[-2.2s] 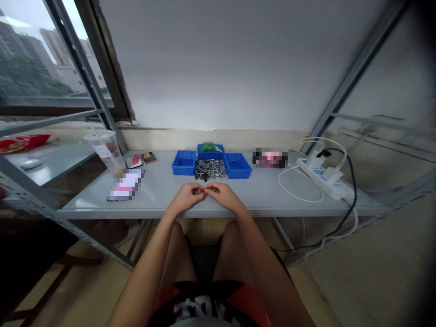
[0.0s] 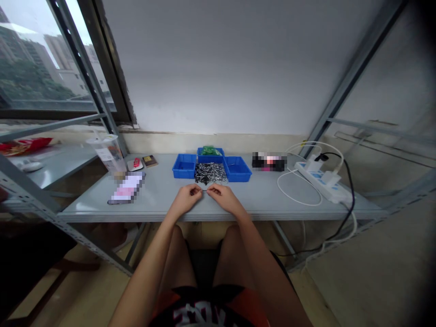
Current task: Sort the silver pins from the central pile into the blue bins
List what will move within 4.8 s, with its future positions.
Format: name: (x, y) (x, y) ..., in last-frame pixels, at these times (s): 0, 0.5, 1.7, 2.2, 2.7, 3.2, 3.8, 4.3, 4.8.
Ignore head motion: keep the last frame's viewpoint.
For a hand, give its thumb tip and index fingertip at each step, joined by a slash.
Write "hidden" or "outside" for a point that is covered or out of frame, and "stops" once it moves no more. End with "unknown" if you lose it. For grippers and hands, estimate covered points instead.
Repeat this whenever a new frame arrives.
left hand: (201, 193)/(203, 195) (203, 192)/(204, 193) (180, 185)/(179, 185) (193, 174)/(195, 163) (202, 202)/(209, 190) (195, 183)/(196, 181) (198, 184)/(200, 183) (200, 189)/(203, 189) (203, 191)/(204, 191)

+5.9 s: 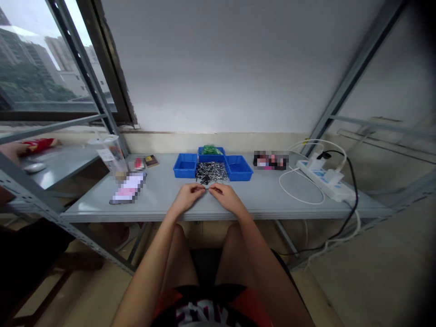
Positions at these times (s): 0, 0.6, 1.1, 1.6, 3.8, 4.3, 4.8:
right hand: (210, 190)/(208, 193) (210, 190)/(208, 193) (210, 190)/(208, 192) (209, 191)/(207, 194) (252, 326)/outside unknown

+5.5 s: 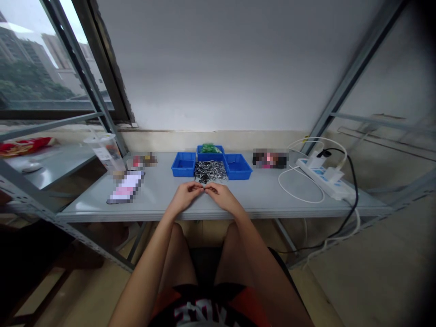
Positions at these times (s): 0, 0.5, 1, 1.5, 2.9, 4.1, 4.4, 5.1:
left hand: (203, 189)/(204, 189) (204, 190)/(203, 190) (205, 193)/(205, 193) (204, 188)/(207, 190) (193, 181)/(192, 181) (204, 189)/(205, 190) stops

